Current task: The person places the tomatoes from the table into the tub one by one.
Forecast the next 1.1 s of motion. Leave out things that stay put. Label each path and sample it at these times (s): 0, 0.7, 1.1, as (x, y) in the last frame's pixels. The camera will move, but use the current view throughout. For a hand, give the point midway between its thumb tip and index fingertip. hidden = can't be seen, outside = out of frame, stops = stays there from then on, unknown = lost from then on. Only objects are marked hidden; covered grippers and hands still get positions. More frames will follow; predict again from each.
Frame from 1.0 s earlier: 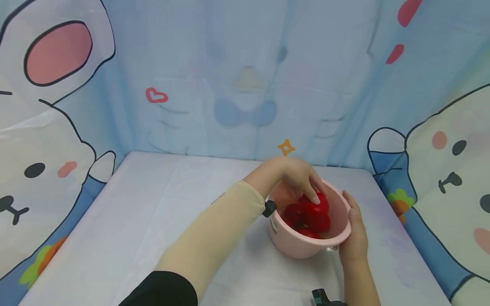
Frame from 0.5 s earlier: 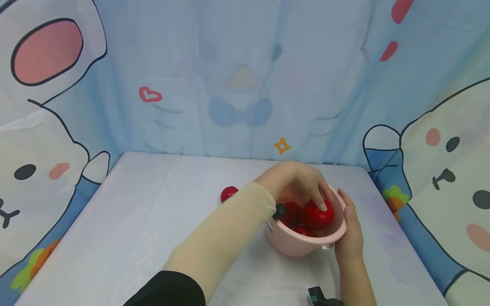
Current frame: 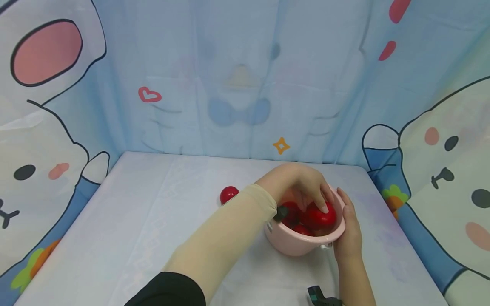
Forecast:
left hand: (340, 206) (341, 198) (322, 176)

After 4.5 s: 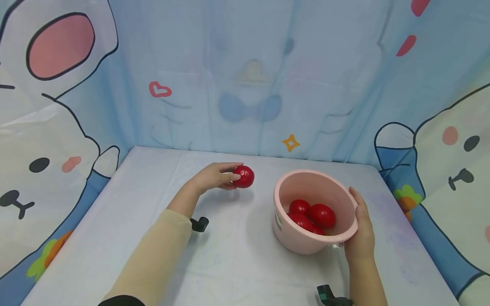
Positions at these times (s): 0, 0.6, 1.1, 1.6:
red tomato: (243, 177) (258, 159) (288, 162) (311, 177)
left hand: (255, 171) (270, 154) (298, 156) (325, 170)

